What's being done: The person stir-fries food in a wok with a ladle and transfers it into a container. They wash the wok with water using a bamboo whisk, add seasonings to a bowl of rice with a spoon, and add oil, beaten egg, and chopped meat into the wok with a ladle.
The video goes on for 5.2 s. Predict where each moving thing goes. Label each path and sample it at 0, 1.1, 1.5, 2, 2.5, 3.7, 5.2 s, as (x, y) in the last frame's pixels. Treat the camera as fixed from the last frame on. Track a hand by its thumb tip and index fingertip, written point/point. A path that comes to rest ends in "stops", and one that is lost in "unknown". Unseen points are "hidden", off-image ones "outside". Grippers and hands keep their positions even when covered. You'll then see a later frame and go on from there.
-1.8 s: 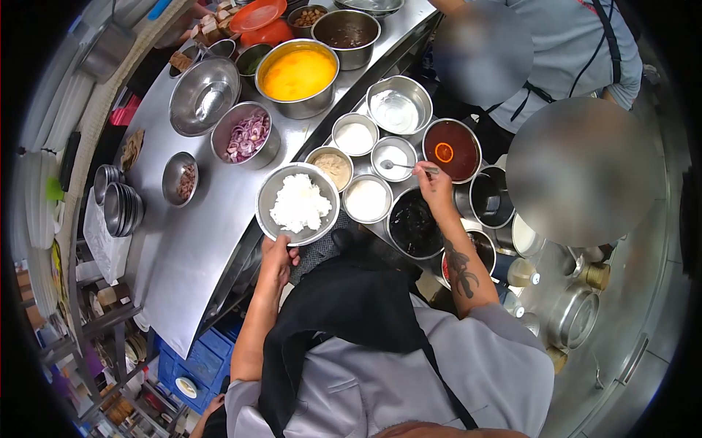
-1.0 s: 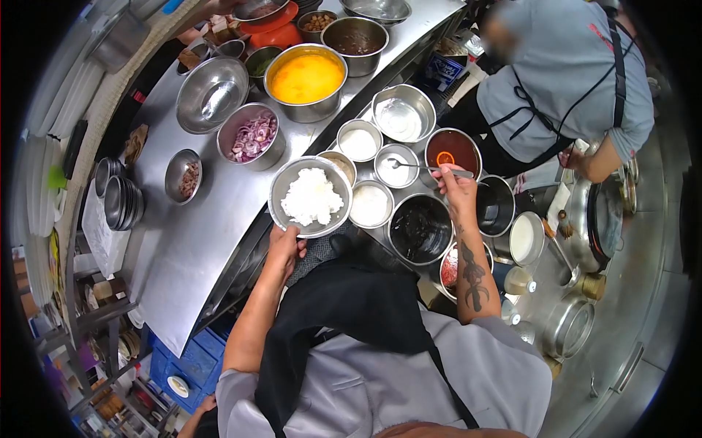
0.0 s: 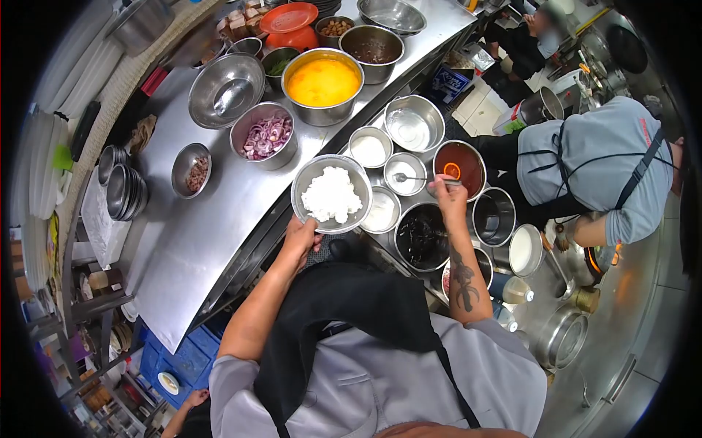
steel bowl of white rice: (331, 194) (182, 240) hidden hidden hidden hidden hidden
left hand: (317, 223)/(318, 212) (185, 259)/(194, 258) (279, 259)/(286, 255) (421, 374)/(428, 366) (456, 413)/(460, 411) (461, 437)/(463, 434) outside/(463, 435)
right hand: (437, 179)/(435, 177) (410, 271)/(421, 264) (445, 406)/(449, 405) (402, 431)/(400, 433) outside/(400, 437) outside outside

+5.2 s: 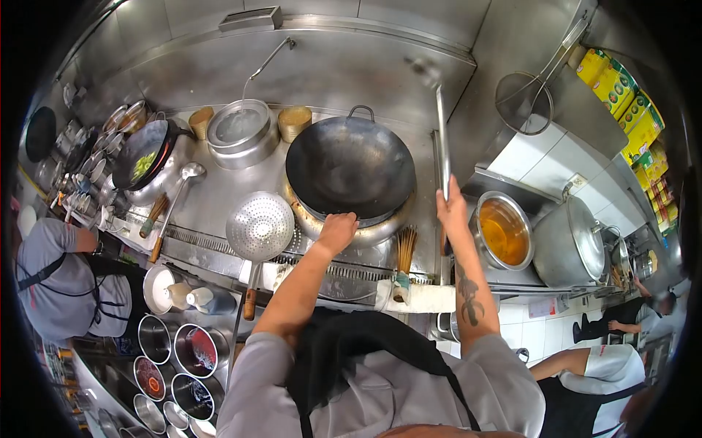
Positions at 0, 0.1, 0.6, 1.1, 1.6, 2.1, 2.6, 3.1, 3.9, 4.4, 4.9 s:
long steel ladle with wooden handle: (443, 148) (425, 163) (403, 170) (386, 194) (365, 207) (335, 235) (489, 247) (504, 275) (509, 265) (409, 198) (410, 183)
left hand: (358, 223)/(352, 223) (358, 223)/(352, 223) (357, 223)/(351, 224) (356, 223)/(351, 223) (357, 236)/(356, 231) (340, 292)/(342, 286) (326, 311)/(330, 310) (326, 316)/(330, 318) (356, 328)/(358, 326) (381, 332)/(385, 315) (387, 327)/(390, 315)
right hand: (440, 189)/(452, 173) (430, 200)/(439, 184) (410, 202)/(416, 189) (396, 224)/(396, 222) (379, 239)/(377, 238) (373, 286)/(366, 265) (477, 296)/(478, 288) (494, 307)/(493, 302) (521, 305)/(510, 294) (426, 227)/(414, 222) (412, 222)/(407, 210)

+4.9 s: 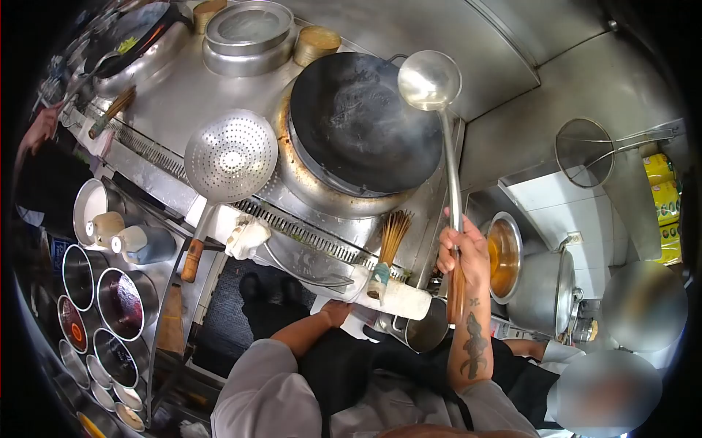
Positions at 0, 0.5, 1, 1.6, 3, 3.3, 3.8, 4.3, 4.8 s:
long steel ladle with wooden handle: (452, 175) (436, 201) (390, 222) hidden hidden hidden hidden (359, 258) (407, 189)
small steel bowl for chopped meat: hidden hidden outside outside hidden hidden hidden (135, 186) (277, 122)
left hand: (345, 315)/(351, 302) (338, 316)/(339, 308) (229, 360)/(226, 351) outside unknown
right hand: (451, 233)/(447, 212) (442, 285)/(449, 257) (420, 287)/(406, 265) outside unknown

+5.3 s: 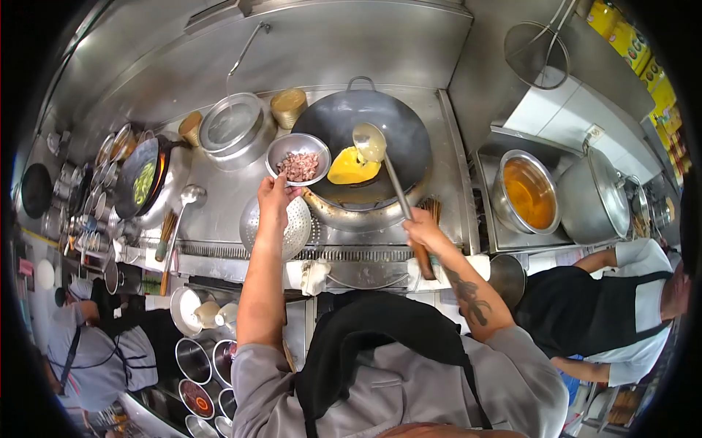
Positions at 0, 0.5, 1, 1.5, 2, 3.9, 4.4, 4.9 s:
steel bowl of white rice: hidden hidden hidden hidden hidden outside outside (251, 392)
long steel ladle with wooden handle: (396, 191) (388, 197) (416, 191) (402, 185) (397, 187) (399, 199) (402, 180) (405, 174)
small steel bowl for chopped meat: (298, 160) (318, 150) (347, 142) (309, 136) (222, 351) outside hidden hidden
left hand: (282, 173)/(282, 178) (304, 155)/(304, 162) (343, 158)/(341, 153) (305, 158)/(302, 166) (240, 385)/(244, 386) outside outside (275, 423)/(264, 419)
right hand: (404, 225)/(405, 226) (398, 230)/(397, 228) (428, 214)/(420, 213) (412, 221)/(412, 218) (422, 214)/(413, 202) (419, 206)/(417, 206) (411, 198)/(417, 200) (410, 193)/(412, 189)

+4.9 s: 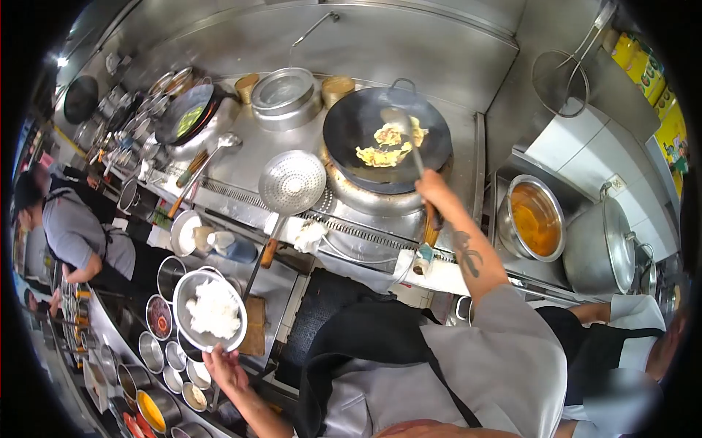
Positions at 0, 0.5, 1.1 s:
steel bowl of white rice: (209, 311) (271, 199) (290, 148)
left hand: (217, 345)/(209, 339) (259, 231)/(256, 225) (272, 171)/(270, 170)
right hand: (418, 181)/(422, 180) (418, 192)/(419, 187) (419, 196)/(422, 189)

